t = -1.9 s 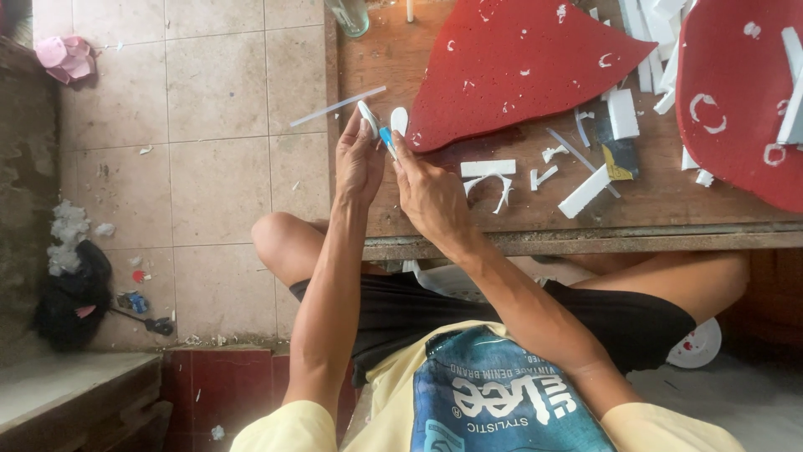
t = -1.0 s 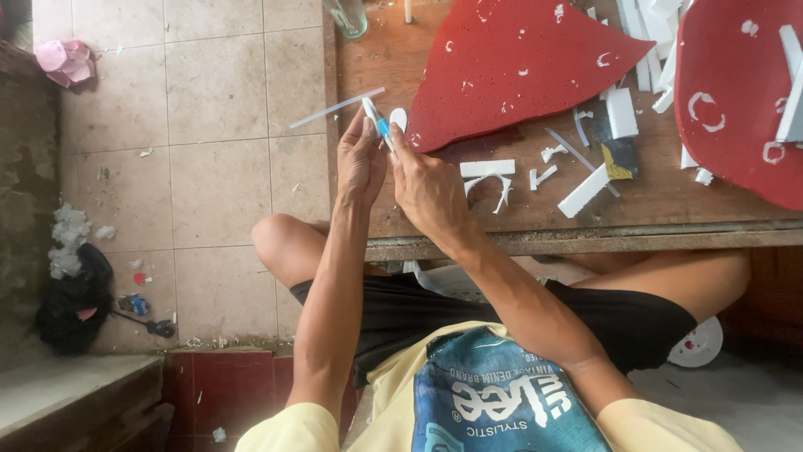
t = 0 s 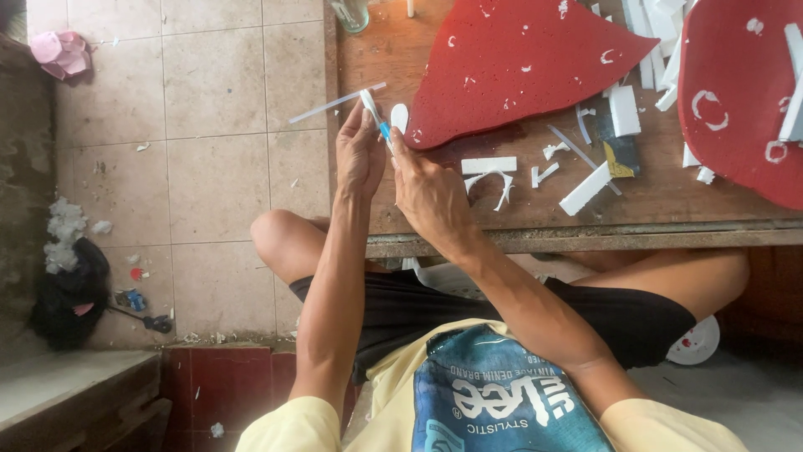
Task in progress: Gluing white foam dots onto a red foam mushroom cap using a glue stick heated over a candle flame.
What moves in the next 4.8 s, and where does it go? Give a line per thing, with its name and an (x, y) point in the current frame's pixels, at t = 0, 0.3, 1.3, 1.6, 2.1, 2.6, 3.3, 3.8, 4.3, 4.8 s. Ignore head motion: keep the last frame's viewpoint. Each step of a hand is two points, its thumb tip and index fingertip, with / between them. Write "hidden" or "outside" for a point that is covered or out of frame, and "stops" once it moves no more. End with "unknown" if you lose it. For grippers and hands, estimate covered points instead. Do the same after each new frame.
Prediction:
blue utility knife: (386, 133) (384, 130) (389, 129) (388, 135) (388, 140) (396, 149) (399, 157) (394, 154) (440, 189) (468, 205)
white foam oval: (368, 102) (367, 102) (368, 102) (364, 99) (367, 104) (375, 128) hidden hidden (379, 137) (401, 167)
left hand: (369, 114)/(366, 93) (366, 113)/(362, 92) (368, 110)/(366, 100) (363, 105)/(363, 98) (367, 107)/(369, 101) (357, 129)/(343, 89) (389, 143)/(383, 143) (381, 146)/(381, 143) (381, 145)/(380, 129) (402, 169)/(397, 165)
right hand: (397, 160)/(390, 127) (397, 154)/(389, 123) (398, 156)/(394, 125) (397, 163)/(393, 131) (398, 169)/(393, 137) (413, 172)/(399, 144) (417, 181)/(401, 155) (408, 176)/(393, 153) (454, 198)/(451, 187) (421, 151)/(423, 148)

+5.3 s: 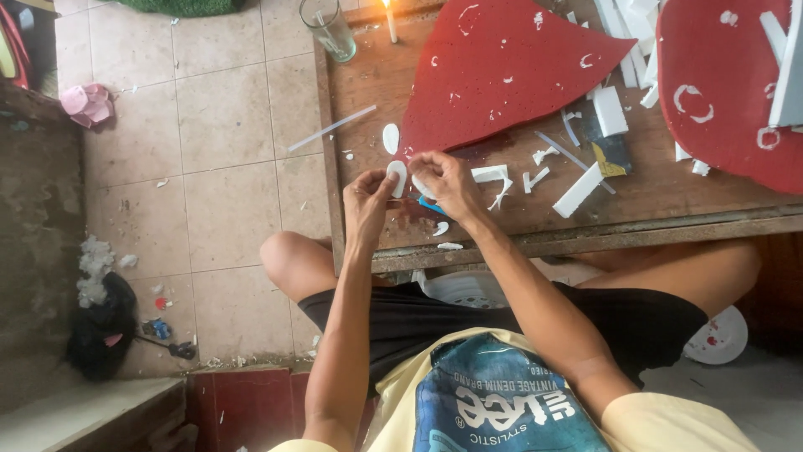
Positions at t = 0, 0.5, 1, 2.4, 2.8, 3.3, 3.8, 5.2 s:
white foam oval: (395, 178) (364, 161) (398, 166) (371, 125) (371, 126) (376, 124) stops
white foam oval: (423, 185) (404, 178) hidden (399, 189) stops
short translucent glue stick: (560, 149) (560, 149) (560, 149) (419, 14) (403, 9) (402, 10) (404, 11) (402, 62)
left hand: (393, 174)/(393, 171) (366, 167)/(358, 162) (395, 171)/(393, 151) (360, 128)/(371, 120) (361, 130)/(366, 116) (369, 125)/(373, 114) (374, 127)/(375, 113) (366, 129)/(374, 118)
right hand: (408, 165)/(410, 165) (397, 160)/(395, 164) (464, 167)/(475, 166) (436, 16)/(436, 18) (417, 5)/(424, 21) (416, 14)/(418, 12) (419, 8)/(425, 18) (410, 72)/(411, 81)

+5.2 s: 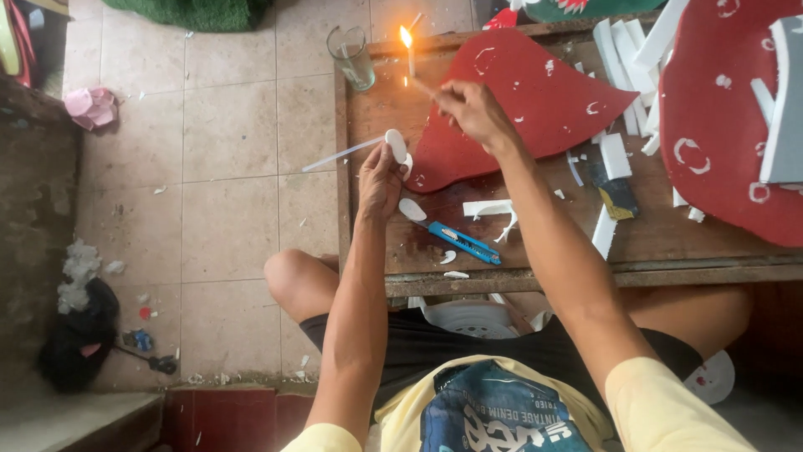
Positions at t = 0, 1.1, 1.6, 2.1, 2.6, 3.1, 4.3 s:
white foam oval: (395, 146) (398, 147) (397, 149) (396, 148) (499, 123) (514, 45) (485, 50)
short translucent glue stick: (427, 88) (414, 138) (461, 109) (508, 156) (544, 193) stops
left hand: (385, 148)/(393, 138) (384, 148)/(396, 145) (383, 150)/(393, 147) (384, 148)/(390, 146) (511, 130)/(494, 107) (478, 124)/(456, 93) (509, 91)/(481, 62)
right hand: (434, 98)/(433, 106) (418, 140)/(418, 137) (420, 128)/(422, 140) (515, 170)/(521, 161) (519, 130)/(525, 120) (532, 43)/(532, 39) (503, 50)/(505, 56)

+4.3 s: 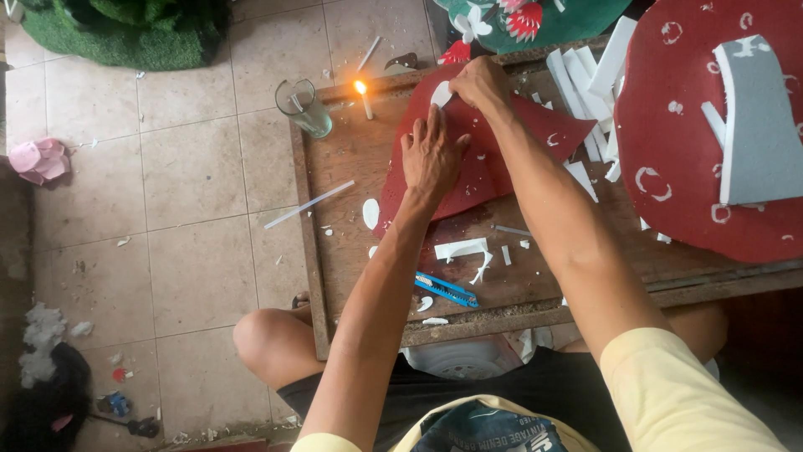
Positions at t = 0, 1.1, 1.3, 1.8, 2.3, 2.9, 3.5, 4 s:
white foam oval: (442, 94) (444, 93) (442, 92) (437, 97) (435, 113) stops
left hand: (469, 136)/(437, 108) (444, 133)/(444, 109) (443, 135)/(442, 117) (438, 143)/(432, 108) (355, 169)/(355, 161) (375, 220)/(360, 206) (379, 223)/(364, 209) (383, 224)/(364, 210)
right hand: (460, 89)/(463, 96) (455, 86)/(463, 90) (453, 87)/(459, 89) (472, 120)/(437, 94) (514, 115)/(517, 86) (468, 133)/(438, 110) (469, 114)/(440, 107) (433, 106)/(451, 73)

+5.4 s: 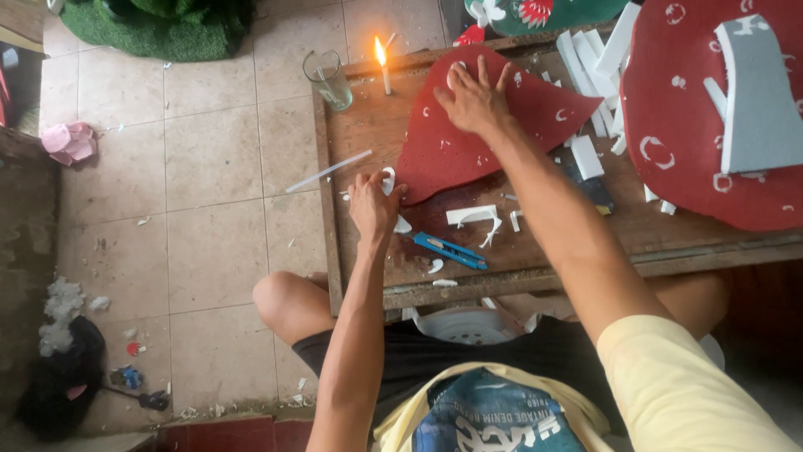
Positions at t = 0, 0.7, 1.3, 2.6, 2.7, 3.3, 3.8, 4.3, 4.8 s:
short translucent glue stick: (511, 197) (511, 197) (511, 197) (526, 194) (524, 194) (541, 107) (524, 121) (516, 122) (409, 51)
left hand: (402, 190)/(387, 175) (403, 200)/(395, 170) (394, 196)/(377, 166) (382, 189)/(386, 177) (377, 187)/(382, 183) (447, 105)/(455, 91) (444, 96)/(450, 100) (454, 97)/(448, 90) (446, 99)/(446, 97)
right hand: (438, 88)/(452, 69) (553, 100)/(557, 82) (565, 168)/(574, 163) (540, 197)/(541, 193) (539, 199)/(542, 195) (550, 123)/(541, 115) (529, 135)/(524, 127) (523, 135)/(519, 129) (421, 56)/(420, 58)

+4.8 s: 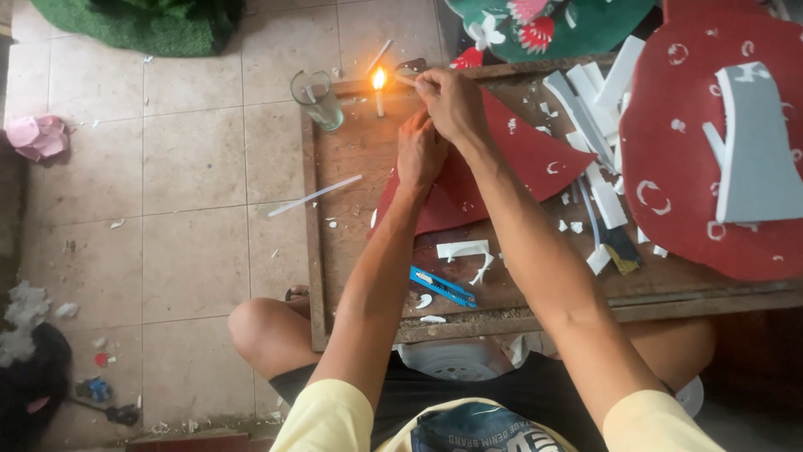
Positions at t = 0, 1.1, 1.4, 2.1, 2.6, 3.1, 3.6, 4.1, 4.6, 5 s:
short translucent glue stick: (408, 80) (394, 81) (391, 83) (482, 110) (464, 125) (461, 122) (462, 124) (470, 126) (481, 98) (528, 124)
left hand: (442, 129)/(443, 127) (443, 133)/(442, 124) (443, 139)/(444, 129) (446, 120)/(448, 111) stops
right hand: (420, 86)/(418, 87) (405, 78)/(414, 97) (402, 82)/(407, 90) (491, 117)/(487, 112) (475, 130)/(470, 133) (469, 124)/(467, 130) (463, 133)/(465, 128) (473, 134)/(471, 125) (463, 121)/(477, 93) (468, 103)/(473, 75)

